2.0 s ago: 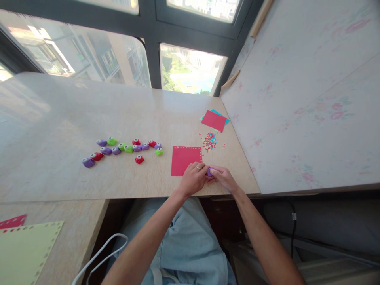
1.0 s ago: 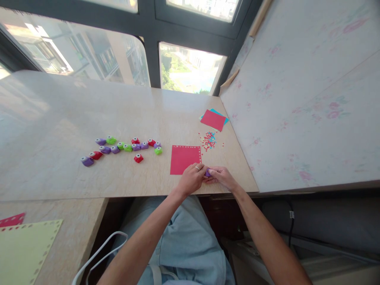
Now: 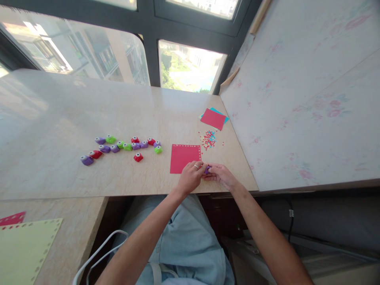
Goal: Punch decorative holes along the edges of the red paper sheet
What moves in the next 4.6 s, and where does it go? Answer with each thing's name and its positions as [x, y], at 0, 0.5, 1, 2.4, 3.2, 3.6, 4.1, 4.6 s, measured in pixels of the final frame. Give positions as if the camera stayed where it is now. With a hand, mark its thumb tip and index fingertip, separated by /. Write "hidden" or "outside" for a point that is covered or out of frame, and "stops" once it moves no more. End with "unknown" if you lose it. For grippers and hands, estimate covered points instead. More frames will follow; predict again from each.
purple craft punch: [207, 170] [207, 170] [209, 171] [235, 169] [232, 169] [231, 166] stops
left hand: [201, 170]/[207, 165] [201, 170]/[207, 165] [202, 170]/[208, 165] [192, 172]/[196, 169] [193, 176]/[197, 173] [198, 180]/[199, 173] [197, 183]/[199, 176] [198, 185]/[198, 179]
right hand: [207, 170]/[202, 166] [208, 170]/[203, 166] [210, 170]/[206, 166] [237, 172]/[235, 167] [235, 172]/[236, 166] [229, 166]/[229, 160] [201, 177]/[196, 174] [199, 178]/[196, 173]

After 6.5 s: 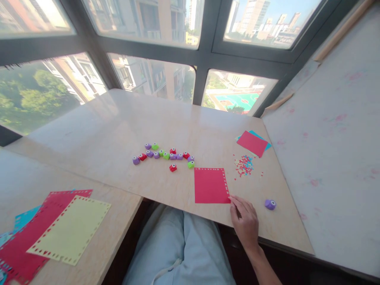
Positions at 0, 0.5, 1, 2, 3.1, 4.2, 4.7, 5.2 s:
purple craft punch: [270, 204] [271, 206] [242, 195] [142, 199] [140, 189] [129, 187] [133, 188] [137, 189]
right hand: [233, 205]/[229, 199] [266, 208]/[273, 202] [238, 197]/[243, 191] [183, 223]/[179, 211] [187, 236]/[179, 230] [186, 235]/[178, 231] [186, 235]/[179, 232] [172, 236]/[166, 233]

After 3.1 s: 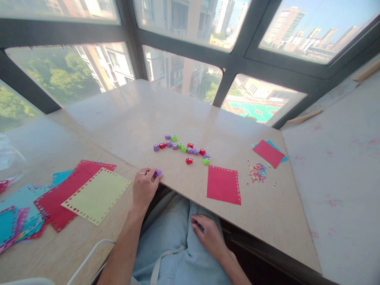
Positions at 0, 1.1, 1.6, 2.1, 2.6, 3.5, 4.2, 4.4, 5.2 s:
purple craft punch: [157, 173] [148, 169] [152, 170] [156, 172] [155, 171] [166, 177] [174, 176] [185, 177] [187, 176]
left hand: [160, 174]/[157, 171] [155, 169]/[151, 167] [157, 170]/[153, 168] [160, 172]/[156, 169] [160, 174]/[157, 166] [169, 179]/[171, 174] [178, 181]/[176, 172] [184, 181]/[185, 172] [185, 180]/[189, 173]
right hand: [195, 225]/[188, 218] [194, 225]/[186, 219] [193, 224]/[186, 220] [183, 221]/[177, 217] [170, 196]/[166, 188] [173, 171]/[169, 179] [181, 170]/[180, 181] [190, 171]/[187, 181] [192, 172]/[187, 176]

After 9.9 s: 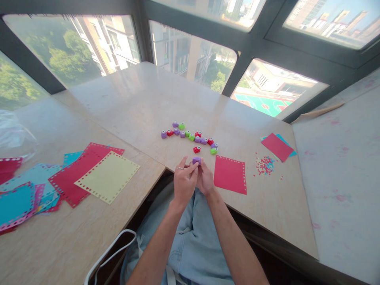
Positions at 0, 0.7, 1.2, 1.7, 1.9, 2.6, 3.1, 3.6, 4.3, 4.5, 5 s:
purple craft punch: [197, 161] [196, 162] [187, 161] [173, 158] [164, 157] [153, 152] [141, 149] [125, 144] [129, 144] stops
bunch of colorful craft punches: [189, 137] [189, 137] [189, 137] [189, 137] [189, 137] [189, 137] [189, 137] [189, 137] [185, 135] [182, 133] [173, 131]
left hand: [195, 168]/[198, 163] [194, 171]/[198, 165] [185, 167]/[185, 158] [176, 162]/[173, 154] [167, 158]/[166, 153] [155, 151]/[149, 145] [144, 150]/[138, 143] [145, 149]/[138, 139] [219, 153]/[220, 147] [213, 147]/[212, 144] [197, 141]/[197, 137]
right hand: [200, 159]/[195, 162] [200, 158]/[194, 162] [188, 164]/[188, 158] [180, 165]/[181, 158] [181, 165]/[181, 160] [182, 165]/[180, 163] [182, 166]/[179, 164] [182, 165]/[179, 164] [233, 201]/[226, 199] [250, 206]/[242, 203] [228, 189]/[223, 187]

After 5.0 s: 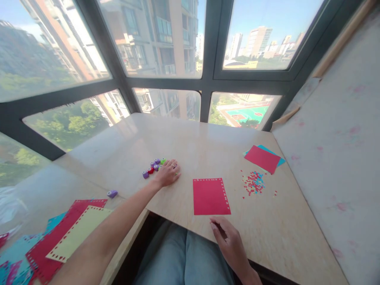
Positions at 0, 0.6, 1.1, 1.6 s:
bunch of colorful craft punches: [159, 168] [152, 165] [148, 171] [149, 172]
left hand: [179, 173]/[180, 169] [163, 169]/[164, 166] [161, 156]/[162, 152] [162, 164]/[163, 159]

